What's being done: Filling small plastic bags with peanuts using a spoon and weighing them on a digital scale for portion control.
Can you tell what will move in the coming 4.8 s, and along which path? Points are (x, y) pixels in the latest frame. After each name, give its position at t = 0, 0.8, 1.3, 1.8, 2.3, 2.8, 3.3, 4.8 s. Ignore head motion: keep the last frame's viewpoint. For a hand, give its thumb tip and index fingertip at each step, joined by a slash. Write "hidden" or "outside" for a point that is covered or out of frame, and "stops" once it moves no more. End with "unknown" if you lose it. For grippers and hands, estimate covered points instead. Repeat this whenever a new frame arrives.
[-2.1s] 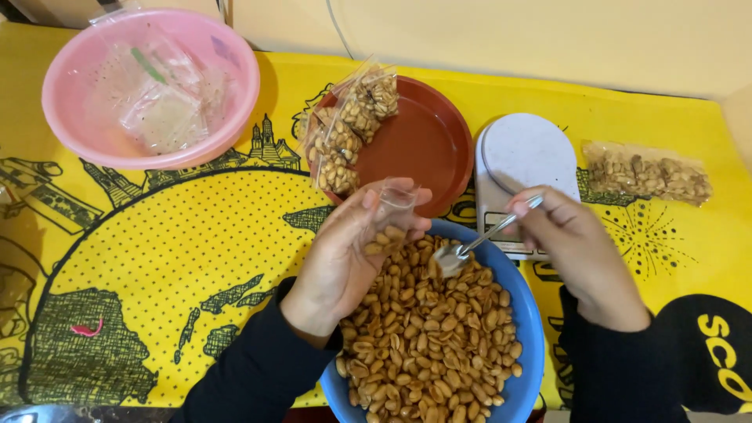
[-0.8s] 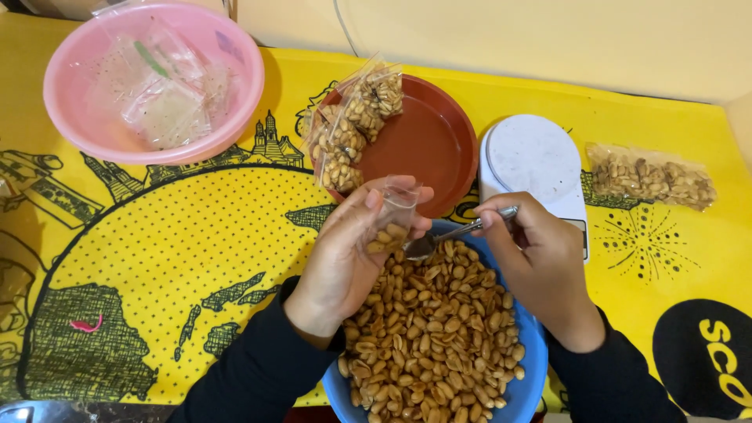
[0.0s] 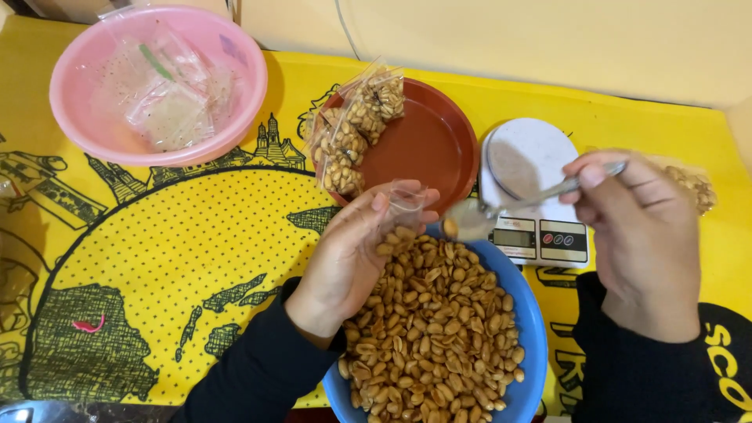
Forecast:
metal spoon: (523, 203) (460, 236) (443, 239) (500, 208) (503, 170) (447, 260) (436, 271) (473, 279)
small clear zip bag of peanuts: (399, 224) (373, 212) (377, 213) (395, 223) (398, 228) (373, 212) (375, 214) (392, 228)
left hand: (384, 199)/(417, 187) (352, 187)/(381, 169) (355, 188)/(385, 172) (380, 194)/(412, 189) (383, 199)/(418, 195) (350, 184)/(381, 172) (353, 188)/(385, 175) (383, 200)/(416, 192)
right hand: (579, 169)/(570, 168) (498, 212)/(489, 211) (471, 207)/(461, 219) (552, 173)/(541, 175) (574, 159)/(562, 159) (481, 223)/(467, 231) (458, 252)/(452, 248) (509, 251)/(497, 254)

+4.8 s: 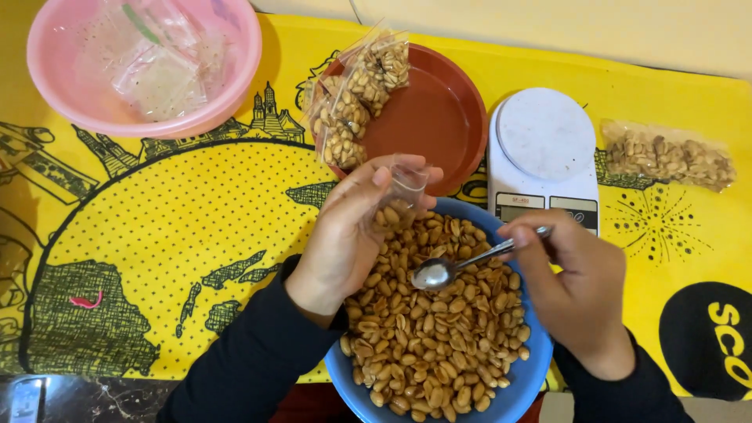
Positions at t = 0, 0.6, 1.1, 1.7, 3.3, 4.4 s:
metal spoon: (479, 257) (452, 251) (519, 206) (566, 155) (502, 260) (502, 260)
small clear zip bag of peanuts: (396, 203) (399, 202) (403, 202) (399, 204) (424, 216) (575, 126)
left hand: (386, 172)/(422, 164) (387, 173)/(424, 166) (392, 174)/(428, 170) (376, 168)/(422, 168) (421, 195)/(452, 189) (371, 128)/(387, 100)
right hand: (520, 228)/(506, 231) (488, 214)/(473, 224) (580, 160)/(561, 169) (657, 135)/(640, 140) (440, 254)/(442, 239) (593, 120)/(590, 108)

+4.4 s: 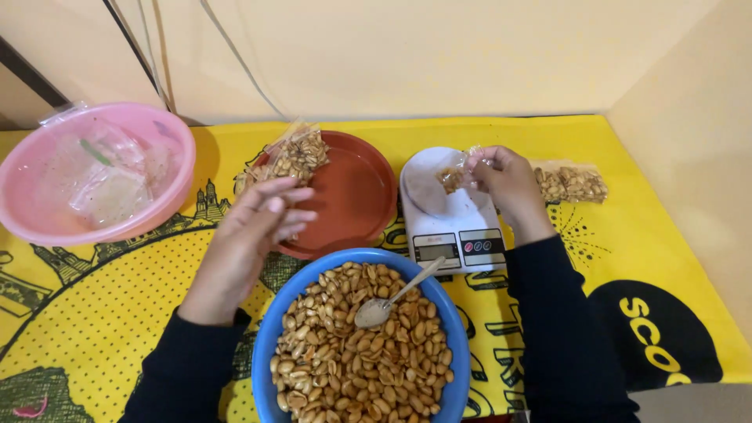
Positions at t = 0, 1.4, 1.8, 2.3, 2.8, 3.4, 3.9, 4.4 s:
metal spoon: (402, 293) (402, 293) (402, 293) (402, 293) (402, 293) (406, 293) (385, 301) (393, 269)
small clear zip bag of peanuts: (459, 173) (455, 179) (455, 179) (439, 175) (351, 313) (302, 361) (306, 335) (305, 289)
left hand: (280, 202)/(295, 179) (254, 220)/(267, 203) (253, 219)/(266, 201) (260, 219)/(274, 199) (329, 296)/(386, 286) (286, 345)/(342, 312) (289, 312)/(333, 285) (286, 267)/(325, 248)
right hand: (472, 166)/(468, 158) (524, 160)/(519, 160) (477, 172)/(484, 169) (455, 173)/(455, 175) (365, 290)/(362, 273) (432, 275)/(432, 269) (412, 268)/(401, 278) (419, 225)/(408, 230)

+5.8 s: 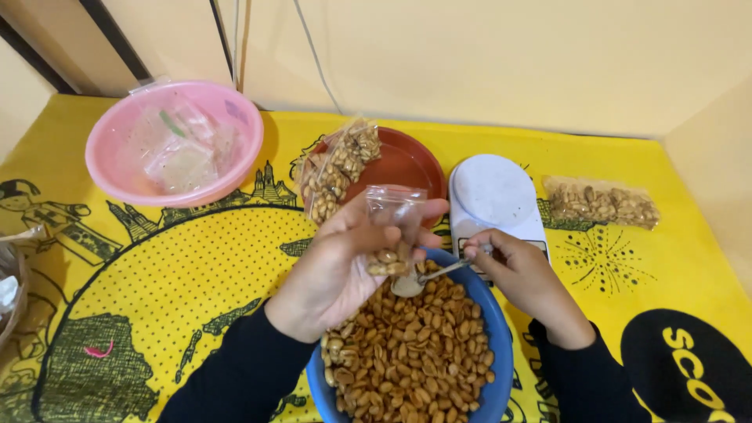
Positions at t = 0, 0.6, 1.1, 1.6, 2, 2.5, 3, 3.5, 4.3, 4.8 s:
metal spoon: (442, 271) (454, 238) stops
small clear zip bag of peanuts: (391, 233) (437, 224) (454, 226) (453, 224) (452, 223) (469, 239) (459, 249) (460, 221) (462, 233) (459, 237)
left hand: (398, 236)/(415, 204) (447, 208)/(448, 202) (460, 231)/(447, 219) (452, 229)/(441, 213) (454, 229)/(442, 222) (462, 230)/(461, 232) (460, 238)/(454, 235) (462, 239)/(454, 216) (460, 231)/(451, 226) (449, 220)/(455, 220)
right hand: (469, 250)/(466, 252) (452, 235)/(447, 214) (477, 212)/(472, 209) (467, 235)/(463, 226) (472, 235)/(470, 226) (472, 241)/(480, 242) (464, 249)/(474, 247) (471, 227)/(465, 214) (458, 238)/(462, 235) (461, 240)/(476, 231)

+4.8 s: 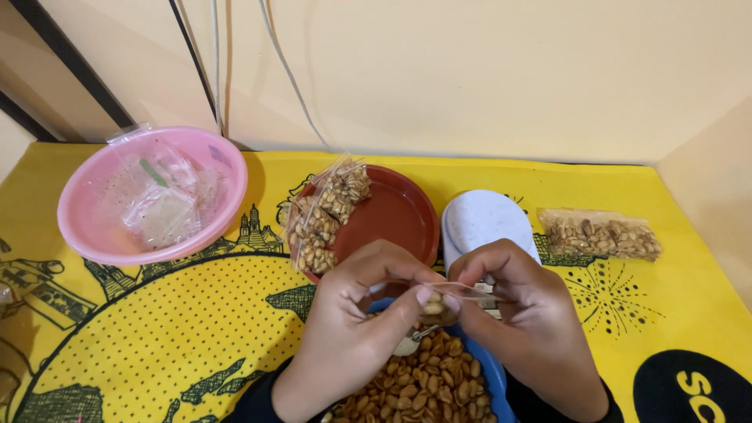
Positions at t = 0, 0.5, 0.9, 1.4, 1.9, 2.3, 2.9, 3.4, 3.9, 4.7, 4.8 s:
small clear zip bag of peanuts: (444, 301) (449, 299) (453, 288) (445, 291) (443, 291) (442, 298) (450, 300) (438, 306) (443, 308) (451, 306) (444, 308)
left hand: (431, 286)/(439, 286) (433, 289)/(443, 277) (441, 298)/(437, 292) (442, 295)/(431, 294) (437, 286)/(436, 282) (431, 292)/(433, 285) (451, 300)/(447, 282) (422, 288)/(431, 287) (432, 293)/(437, 293) (432, 303)/(438, 297) (438, 305)/(441, 298)
right hand: (448, 300)/(464, 290) (453, 295)/(465, 273) (456, 285)/(475, 264) (460, 285)/(462, 271) (441, 295)/(439, 294) (446, 291)/(438, 293) (455, 296)/(456, 292) (459, 295)/(447, 280) (456, 297)/(454, 286) (450, 317)/(447, 285) (448, 312)/(446, 286)

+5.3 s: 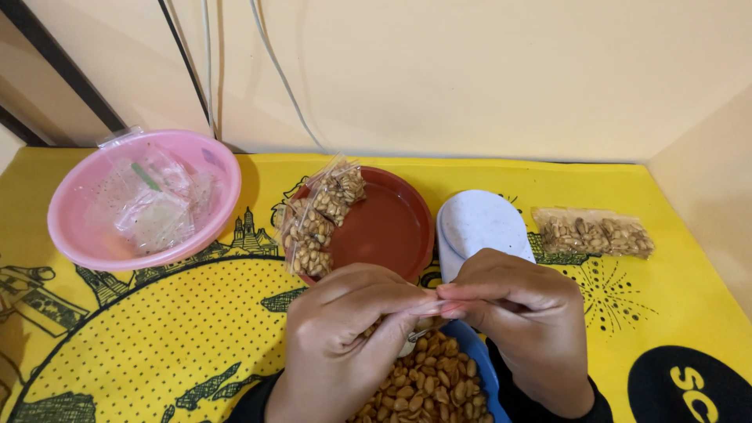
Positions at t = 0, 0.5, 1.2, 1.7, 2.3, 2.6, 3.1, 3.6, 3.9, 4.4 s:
small clear zip bag of peanuts: (436, 315) (441, 311) (434, 307) (426, 308) (429, 328) (431, 330) (439, 333) (451, 292) (450, 285) (461, 285)
left hand: (429, 304)/(433, 298) (435, 302)/(433, 304) (422, 298)/(421, 299) (443, 318)/(432, 291) (427, 305)/(415, 300) (415, 301)/(405, 300) (405, 311)/(410, 306) (442, 335)/(427, 295) (437, 319)/(422, 281) (431, 313)/(420, 282)
right hand: (439, 307)/(440, 289) (451, 290)/(444, 294) (465, 287)/(461, 284) (463, 293)/(464, 295) (452, 314)/(455, 315) (460, 320)/(459, 319) (482, 325)/(485, 320) (492, 316)/(485, 266) (447, 329)/(447, 282) (451, 318)/(450, 289)

